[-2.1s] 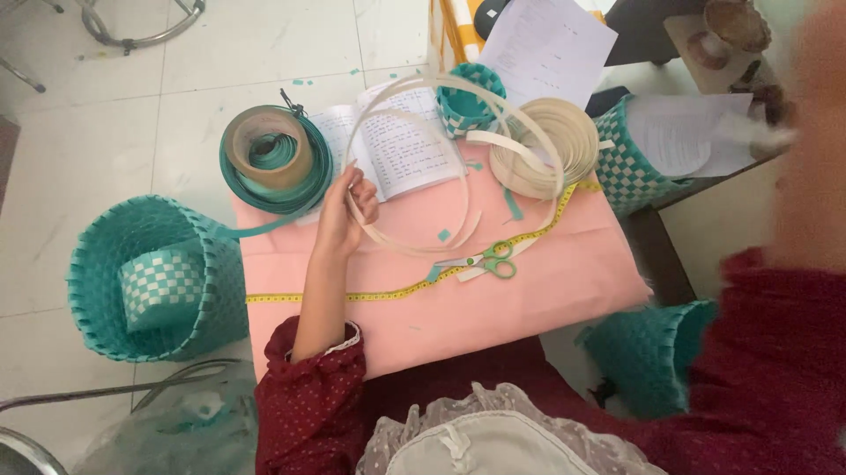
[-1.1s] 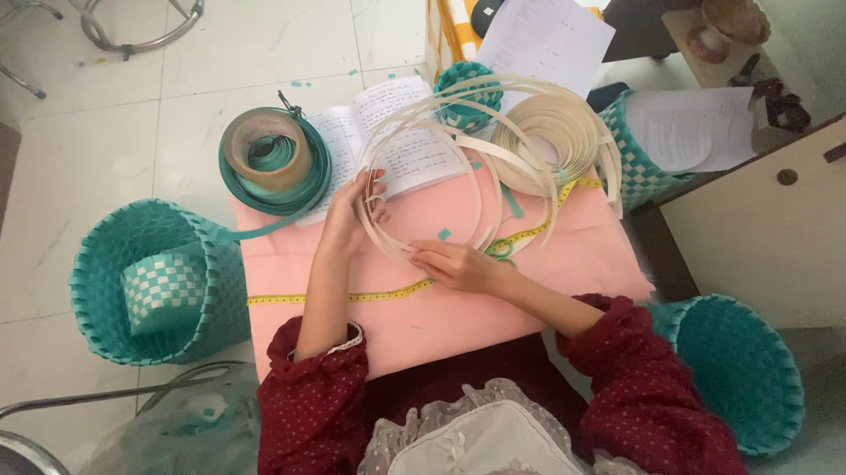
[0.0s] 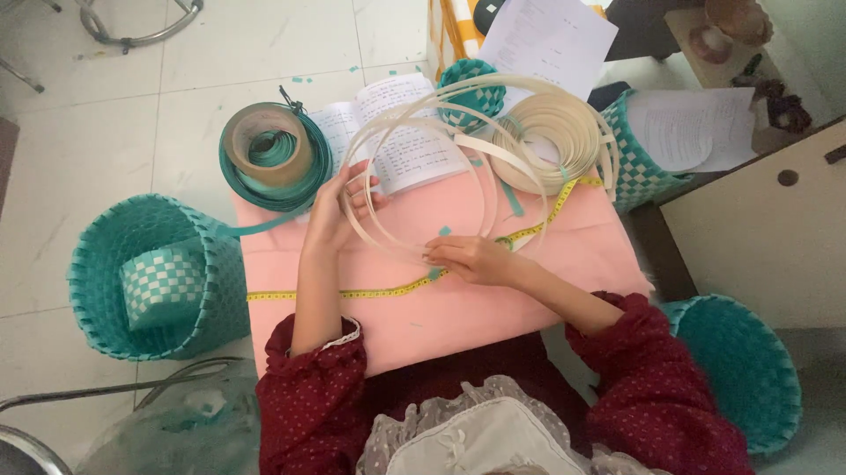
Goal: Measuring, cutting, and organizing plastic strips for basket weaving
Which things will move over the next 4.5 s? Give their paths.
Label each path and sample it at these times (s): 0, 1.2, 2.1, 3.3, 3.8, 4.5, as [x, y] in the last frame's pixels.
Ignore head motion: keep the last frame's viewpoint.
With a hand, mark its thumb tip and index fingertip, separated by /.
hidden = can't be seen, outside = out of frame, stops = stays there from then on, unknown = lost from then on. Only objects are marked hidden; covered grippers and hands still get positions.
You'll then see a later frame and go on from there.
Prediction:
bundle of cream plastic strips: [397, 111] [385, 95] [380, 110] [394, 102] [424, 30] [448, 44]
left hand: [346, 166]/[366, 166] [351, 131]/[351, 144] [364, 151]/[363, 158] [365, 137]/[374, 143] [371, 165]/[379, 134] [382, 163]/[375, 168]
right hand: [434, 263]/[431, 260] [408, 254]/[401, 255] [385, 275]/[388, 270] [376, 253]/[381, 258] [376, 100]/[364, 113] [400, 87]/[384, 86]

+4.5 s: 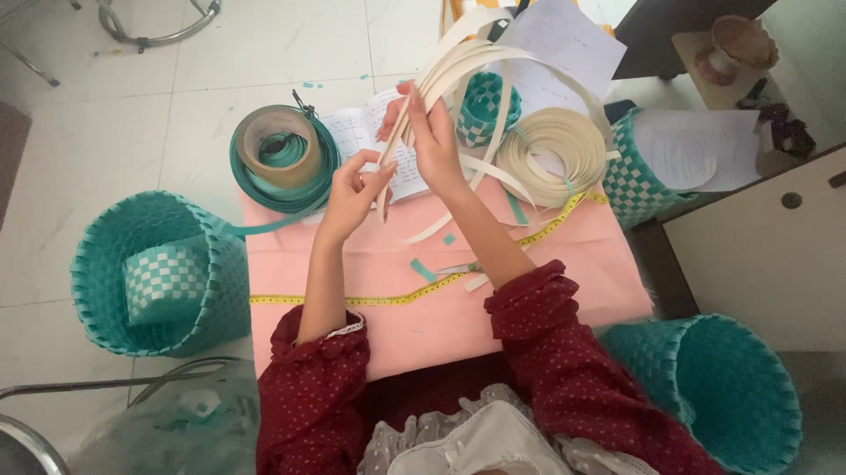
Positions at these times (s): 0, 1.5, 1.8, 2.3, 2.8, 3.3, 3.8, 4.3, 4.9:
bundle of cream plastic strips: [463, 55] [471, 81] [477, 79] [476, 88] [440, 109] [391, 93] [392, 82] [482, 124] [480, 132]
left hand: [392, 168]/[385, 173] [350, 150]/[364, 126] [393, 161]/[395, 142] [376, 176]/[379, 136] [410, 188]/[370, 127] [354, 152]/[362, 159] [342, 160]/[347, 159] [377, 186]/[381, 186] [336, 146]/[346, 138]
right hand: [415, 95]/[399, 93] [437, 101]/[422, 107] [438, 100]/[423, 108] [411, 115]/[407, 139] [362, 138]/[360, 149] [347, 213]/[363, 215] [367, 150]/[365, 138] [378, 138]/[392, 142] [398, 113]/[413, 128]

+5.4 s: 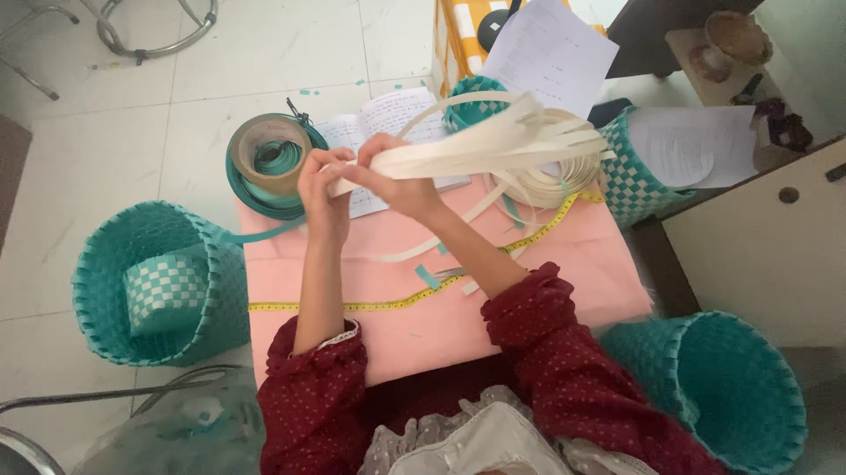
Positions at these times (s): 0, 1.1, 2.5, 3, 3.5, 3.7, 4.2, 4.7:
bundle of cream plastic strips: [463, 149] [462, 134] [461, 114] [462, 114] [468, 124] [469, 118] [470, 123] [450, 116]
left hand: [337, 163]/[336, 164] [329, 158]/[342, 185] [325, 160]/[361, 178] [354, 174]/[362, 181] [332, 188]/[365, 201] [333, 188]/[367, 199] [342, 176]/[366, 188] [292, 165]/[325, 179]
right hand: [345, 167]/[360, 165] [348, 152]/[360, 149] [375, 119]/[385, 136] [381, 115]/[386, 137] [359, 142]/[378, 157] [361, 136]/[377, 156] [362, 137]/[370, 147] [427, 114]/[410, 105]

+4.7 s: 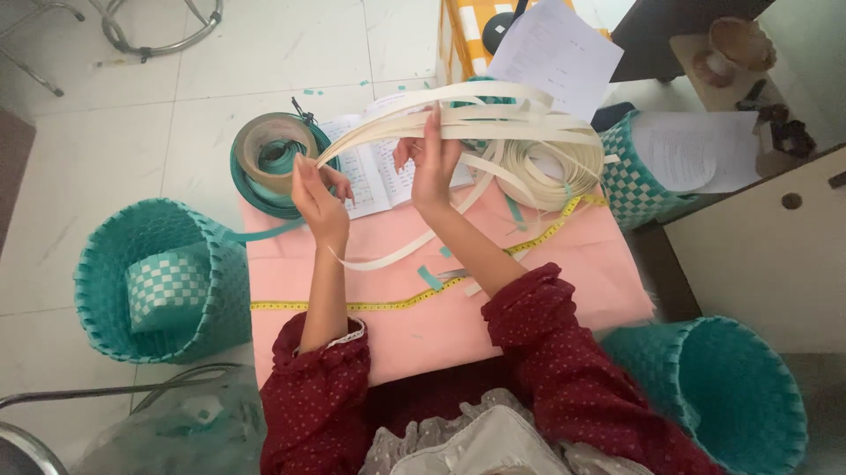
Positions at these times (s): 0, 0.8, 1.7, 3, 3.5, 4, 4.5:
bundle of cream plastic strips: [456, 119] [455, 116] [431, 147] [445, 187] [440, 185] [449, 184] [448, 181]
left hand: [298, 166]/[331, 180] [310, 177]/[332, 192] [273, 161]/[301, 203] [235, 180]/[264, 203] [231, 182]/[260, 202] [232, 180]/[261, 201] [227, 185]/[255, 202]
right hand: [433, 116]/[416, 108] [396, 120]/[389, 129] [373, 192]/[368, 157] [389, 203]/[363, 185] [390, 201]/[366, 193] [363, 197]/[357, 201] [380, 195]/[359, 189]

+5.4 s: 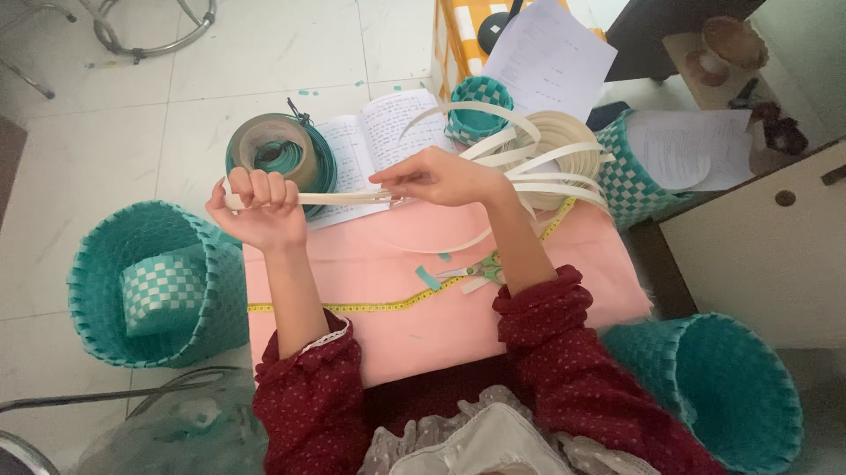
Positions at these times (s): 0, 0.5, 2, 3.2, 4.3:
bundle of cream plastic strips: [443, 182] [443, 182] [434, 189] [432, 202] [436, 188]
left hand: [220, 186]/[245, 205] [221, 184]/[248, 204] [206, 215]/[215, 196] stops
right hand: [392, 193]/[373, 183] [378, 202]/[365, 194] [377, 209]/[363, 201] [398, 214]/[368, 191] [358, 192]/[360, 193]

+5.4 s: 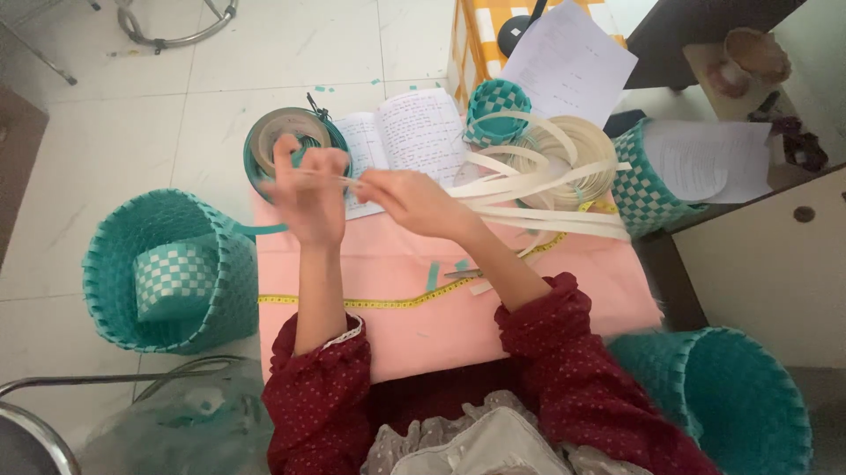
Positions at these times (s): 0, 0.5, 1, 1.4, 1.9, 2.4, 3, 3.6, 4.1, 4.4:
bundle of cream plastic strips: [463, 195] [464, 187] [480, 171] [458, 193] [474, 143] [431, 142] [443, 154] [419, 133] [409, 129] [457, 89]
left hand: [266, 186]/[293, 144] [328, 157]/[313, 134] [366, 186]/[319, 129] [336, 197]/[343, 179] [228, 260]/[248, 254] [322, 203]/[314, 189] [310, 250]/[287, 241] [267, 216]/[269, 229] [460, 235]/[451, 215] [434, 237]/[425, 230]
right hand: [362, 191]/[361, 200] [369, 182]/[366, 176] [394, 164]/[396, 161] [413, 208]/[419, 183] [584, 114]/[618, 142] [526, 110]/[537, 120] [542, 99]/[586, 124] [532, 135]/[551, 150] [445, 152]/[461, 194] [428, 234]/[424, 168]

